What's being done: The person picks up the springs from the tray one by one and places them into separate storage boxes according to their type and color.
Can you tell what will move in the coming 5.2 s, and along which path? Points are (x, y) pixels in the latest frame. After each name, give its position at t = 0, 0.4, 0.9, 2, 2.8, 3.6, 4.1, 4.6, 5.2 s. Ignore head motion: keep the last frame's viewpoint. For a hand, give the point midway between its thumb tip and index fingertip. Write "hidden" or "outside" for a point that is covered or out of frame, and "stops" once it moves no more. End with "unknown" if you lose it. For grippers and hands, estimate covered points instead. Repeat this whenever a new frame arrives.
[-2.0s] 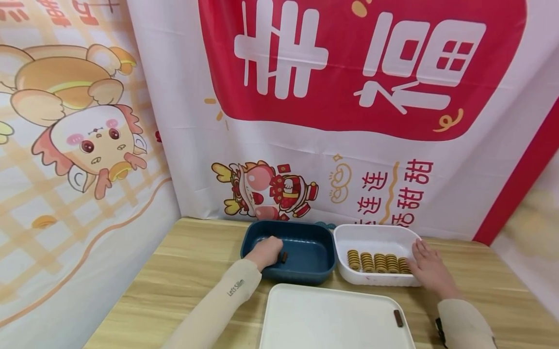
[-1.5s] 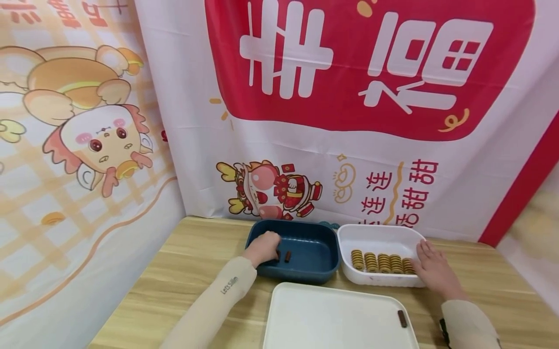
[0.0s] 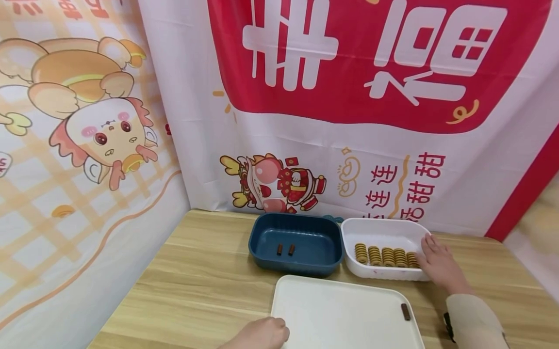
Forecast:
small brown spring: hidden hidden hidden (311, 321) (307, 303) (306, 300) (301, 287) (277, 248) (275, 242)

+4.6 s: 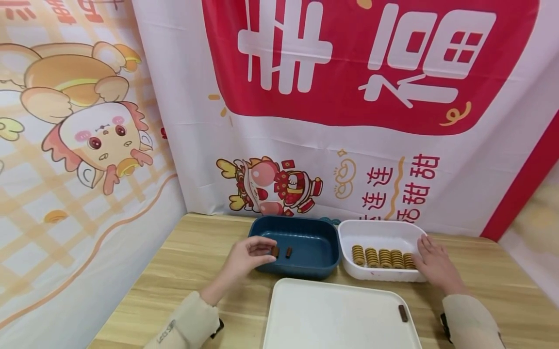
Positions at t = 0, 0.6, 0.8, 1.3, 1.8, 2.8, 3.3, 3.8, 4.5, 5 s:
left hand: (271, 250) (273, 246) (272, 245) (273, 248) (272, 251) (290, 285) outside outside outside (295, 340)

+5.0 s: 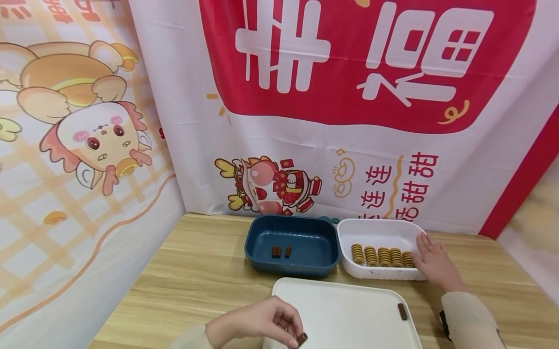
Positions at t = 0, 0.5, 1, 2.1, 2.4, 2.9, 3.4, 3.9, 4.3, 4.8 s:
small brown spring: (300, 339) (289, 304) (286, 288) (269, 226) (274, 236) (271, 240) (268, 244) (265, 248) stops
left hand: (295, 339) (284, 300) (281, 285) (267, 226) (272, 240) (266, 243) (268, 236) (314, 241) (378, 299) (407, 316)

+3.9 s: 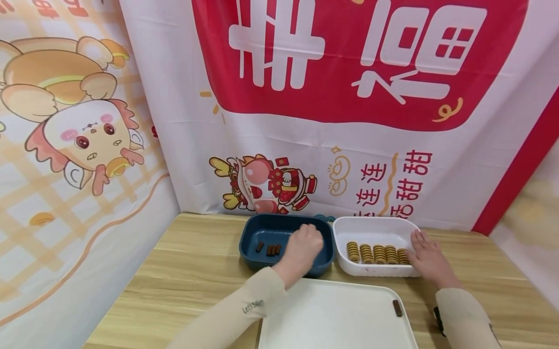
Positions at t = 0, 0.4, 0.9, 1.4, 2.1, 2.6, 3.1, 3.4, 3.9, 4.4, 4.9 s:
small brown spring: (397, 308) (397, 308) hidden hidden hidden hidden hidden (390, 308) (382, 288) (362, 263) (328, 241)
left hand: (310, 240) (374, 296) (402, 313) (400, 314) (398, 314) (392, 310) (395, 309) (393, 303) (379, 279) (360, 257) (328, 236)

